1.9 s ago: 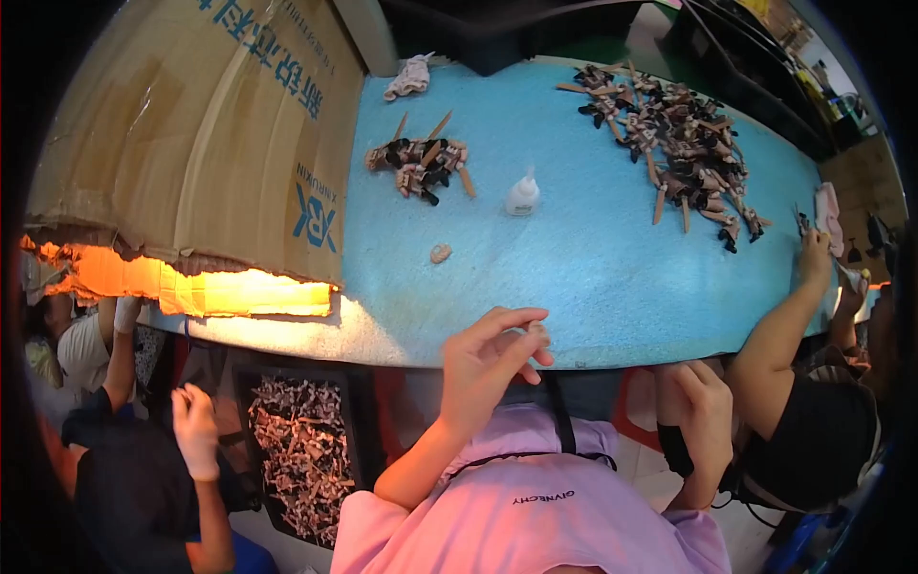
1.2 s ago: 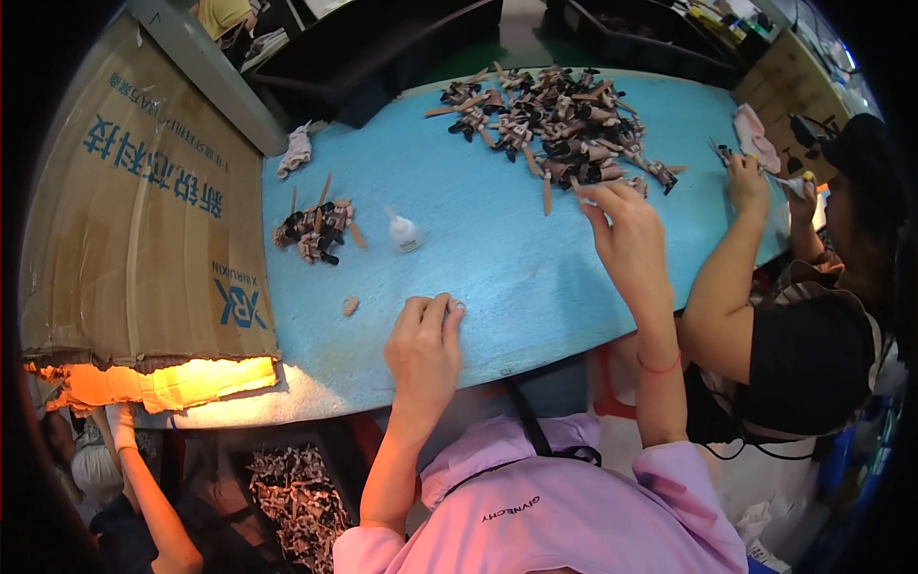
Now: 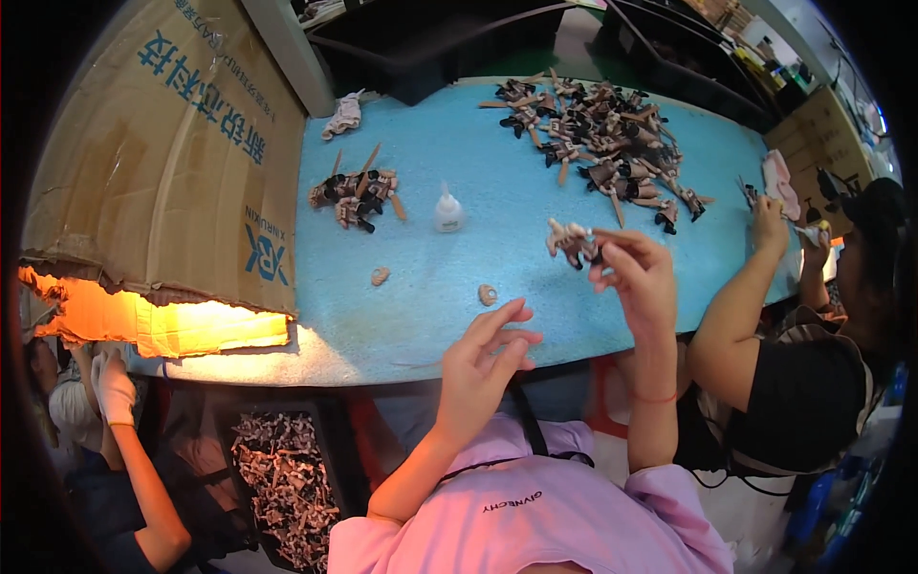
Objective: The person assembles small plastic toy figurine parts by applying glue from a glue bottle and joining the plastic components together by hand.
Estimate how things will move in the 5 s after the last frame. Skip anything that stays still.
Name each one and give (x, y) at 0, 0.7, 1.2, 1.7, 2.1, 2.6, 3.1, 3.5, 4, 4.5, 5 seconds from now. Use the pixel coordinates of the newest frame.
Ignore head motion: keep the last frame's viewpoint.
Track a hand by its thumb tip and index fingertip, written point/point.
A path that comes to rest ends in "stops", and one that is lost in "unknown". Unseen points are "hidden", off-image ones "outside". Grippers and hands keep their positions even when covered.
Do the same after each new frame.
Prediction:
toy figurine with sword: (577, 243) (421, 356) (430, 351) (446, 357) (449, 362) (452, 363) (454, 363) (454, 362) (456, 369) (462, 381) (462, 384)
white glue bottle: (449, 212) (449, 212) (528, 257) (623, 382) (595, 420) (589, 428) (588, 431) (587, 430) (610, 422) (609, 421) (607, 430)
left hand: (525, 343)/(527, 312) (405, 362)/(419, 338) (424, 363)/(440, 344) (455, 364)/(435, 329) (448, 368)/(431, 332) (446, 376)/(432, 337) (448, 377)/(434, 335) (449, 377)/(435, 335) (459, 375)/(441, 337) (465, 381)/(450, 349) (463, 385)/(449, 354)
right hand: (605, 248)/(592, 236) (479, 226)/(477, 189) (527, 265)/(526, 247) (608, 408)/(625, 363) (562, 459)/(601, 398) (551, 462)/(591, 404) (550, 463)/(592, 409) (549, 460)/(588, 411) (580, 465)/(617, 399) (588, 459)/(616, 397) (589, 468)/(609, 408)

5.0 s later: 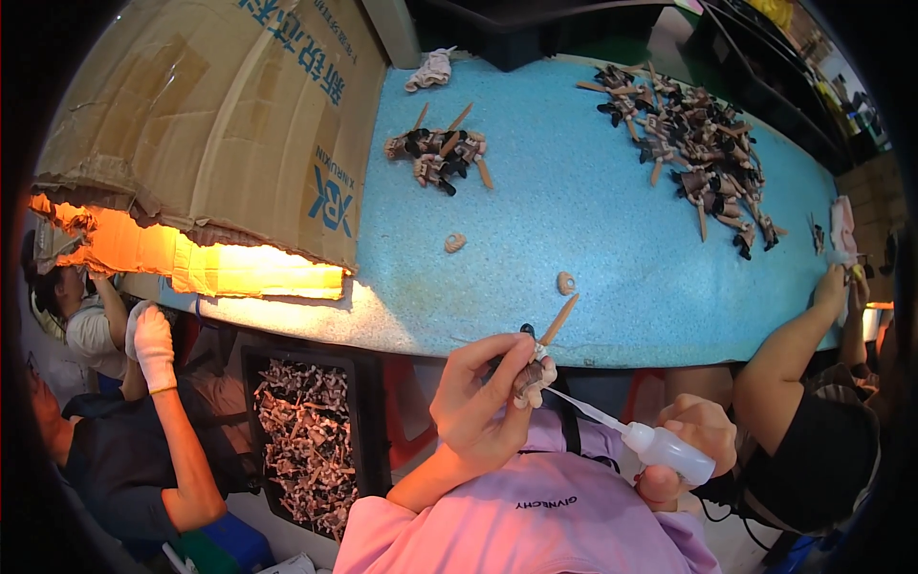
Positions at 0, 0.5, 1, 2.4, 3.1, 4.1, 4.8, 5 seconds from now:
white glue bottle: (670, 452) (667, 462) (662, 461) (666, 472) (675, 478) (646, 475) (656, 457) (656, 465)
left hand: (531, 377)/(526, 343) (525, 387)/(528, 347) (509, 378)/(525, 343) (527, 390)/(524, 352) stops
right hand: (642, 486)/(671, 428) (633, 499)/(670, 438) (631, 505)/(667, 438) (616, 495)/(672, 444) (636, 519)/(684, 445) (612, 499)/(658, 447) (611, 478)/(668, 433) (610, 490)/(664, 441)

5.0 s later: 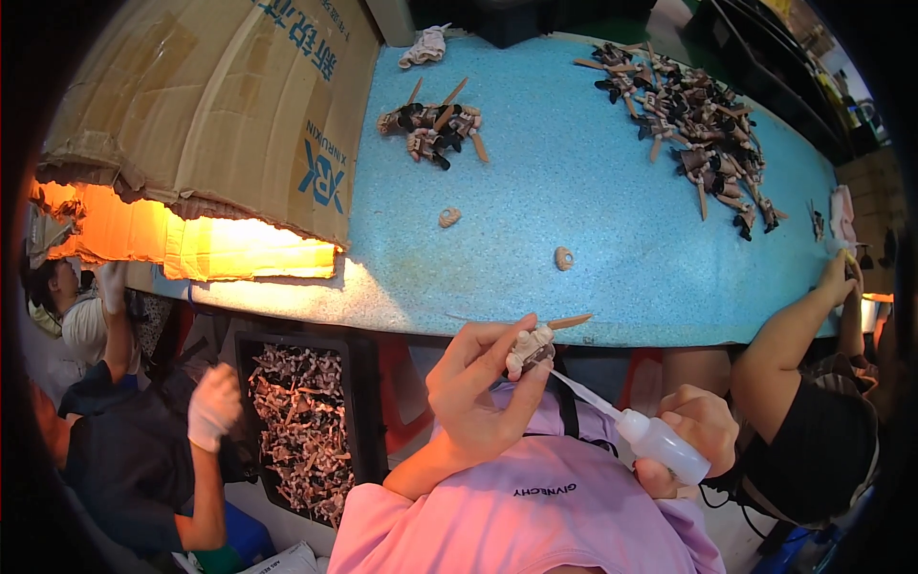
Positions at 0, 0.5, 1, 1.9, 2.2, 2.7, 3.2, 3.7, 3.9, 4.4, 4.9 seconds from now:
toy figurine with sword: (531, 352) (529, 350) (530, 346) (459, 325) (453, 319) (492, 320) (512, 331) (512, 333) (516, 337) (521, 339) (528, 343)
white glue bottle: (664, 445) (656, 444) (698, 410) (595, 185) stops
small beige plastic part: (564, 258) (564, 258) (564, 258) (564, 258) (558, 256) (567, 296) (530, 341) (527, 341) (526, 343) (529, 346) (536, 350)
left hand: (527, 364)/(530, 329) (526, 361)/(529, 329) (532, 359)/(530, 322) (467, 338)/(460, 310) (460, 333)/(450, 303) (493, 332)/(483, 296) (499, 336)/(497, 304) (487, 338)/(491, 306) (490, 342)/(497, 309) (496, 346)/(500, 313) (510, 352)/(509, 316)
right hand: (612, 473)/(669, 421) (608, 469)/(663, 422) (682, 452)/(720, 392) (595, 201)/(604, 173) (570, 268)/(576, 238) (582, 300)/(574, 281) (552, 346)/(547, 320) (543, 344)/(550, 316) (545, 343)/(559, 310) (548, 350)/(568, 319) (550, 350)/(578, 325)

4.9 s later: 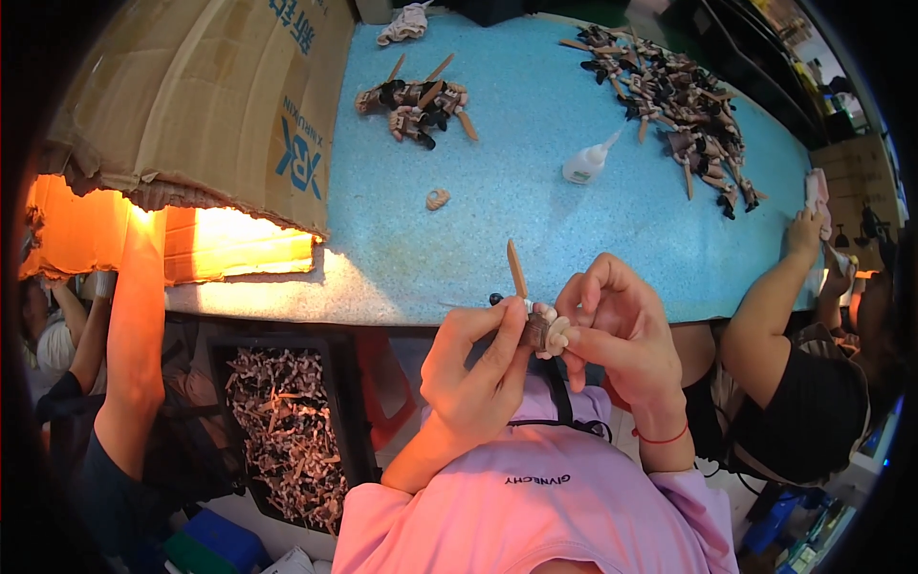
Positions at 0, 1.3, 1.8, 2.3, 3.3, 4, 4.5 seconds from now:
toy figurine with sword: (538, 329) (561, 335) (582, 353) (571, 339) (602, 335) (607, 365) (617, 398)
small beige plastic part: (558, 336) (576, 359) (597, 378) (585, 365) (576, 333) (575, 360) (578, 393)
left hand: (514, 338)/(518, 301) (545, 358)/(561, 298) (567, 380)/(591, 318) (553, 367)/(577, 307) (527, 327)/(602, 314) (542, 352)/(607, 348) (568, 414)/(611, 368)
right hand: (564, 334)/(589, 306) (583, 350)/(594, 319) (601, 377)/(598, 309) (587, 355)/(582, 288) (606, 354)/(618, 297) (608, 380)/(625, 336) (603, 411)/(656, 376)

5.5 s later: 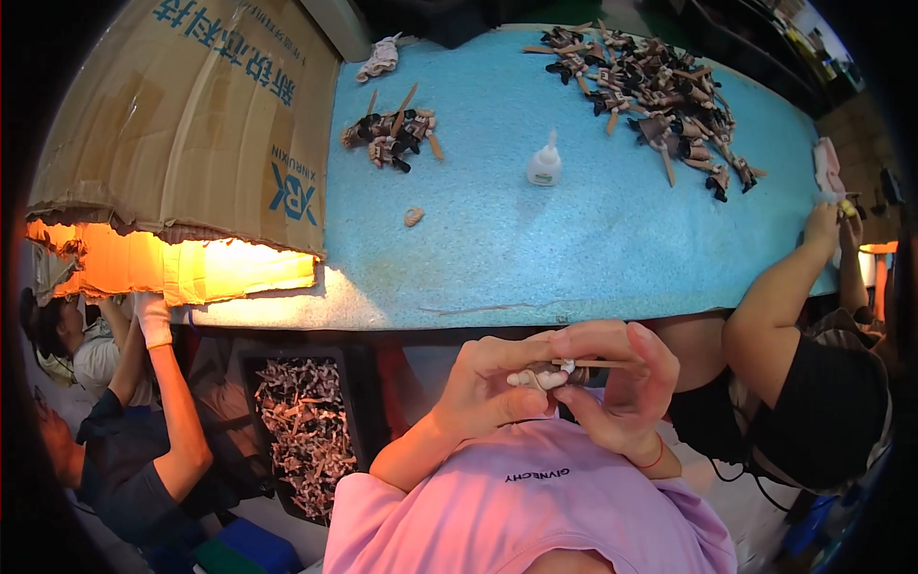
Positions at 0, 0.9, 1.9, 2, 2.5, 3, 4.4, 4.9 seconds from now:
toy figurine with sword: (554, 376) (561, 377) (556, 367) (555, 364) (539, 345) (535, 342) (525, 378) (531, 369)
small beige plastic part: (521, 379) (526, 376) (516, 366) (515, 363) (507, 346) (510, 360) (520, 405) (523, 393)
left hand: (543, 418)/(574, 351) (530, 389)/(576, 349) (521, 369)/(568, 342) (511, 361)/(572, 342) (480, 335)/(561, 316) (520, 360)/(550, 304) (522, 412)/(545, 330) (524, 408)/(554, 326)
right hand: (553, 393)/(629, 326) (554, 391)/(631, 335) (547, 386)/(622, 310) (546, 381)/(628, 299) (582, 392)/(630, 265) (529, 396)/(601, 254) (526, 407)/(593, 330) (524, 393)/(596, 321)

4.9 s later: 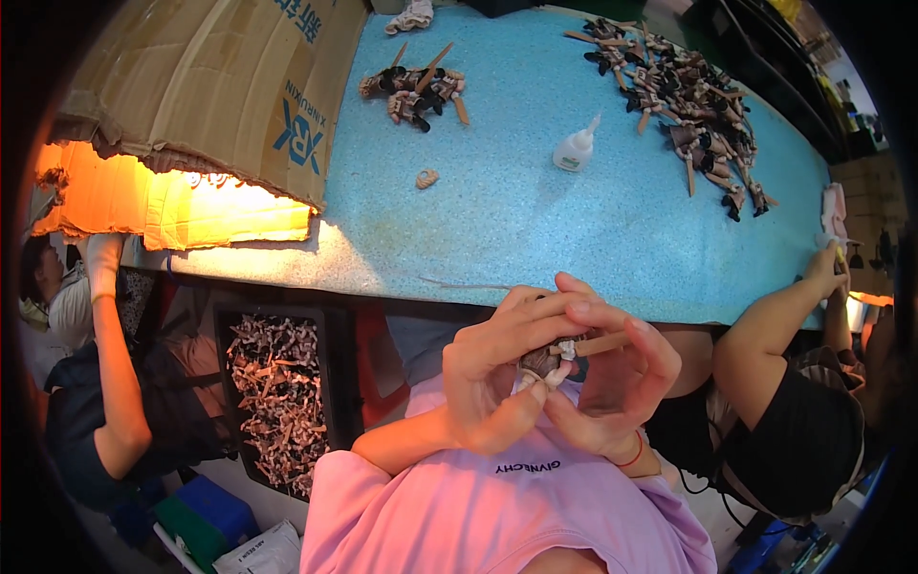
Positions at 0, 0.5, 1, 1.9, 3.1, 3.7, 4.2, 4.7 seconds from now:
toy figurine with sword: (546, 360) (547, 362) (547, 346) (545, 338) (570, 362) (570, 358) stops
small beige plastic part: (535, 385) (534, 387) (532, 365) (531, 355) (567, 390) (565, 384) stops
left hand: (531, 400)/(575, 318) (531, 400)/(575, 324) (524, 369)/(561, 301) (505, 361)/(559, 304) (554, 399)/(598, 321) (556, 393)/(596, 319) stops
right hand: (531, 384)/(632, 319) (537, 390)/(635, 327) (532, 369)/(602, 304) (529, 361)/(593, 292) (542, 391)/(672, 335) (543, 387)/(664, 326) (540, 389)/(656, 324) (538, 389)/(650, 326)

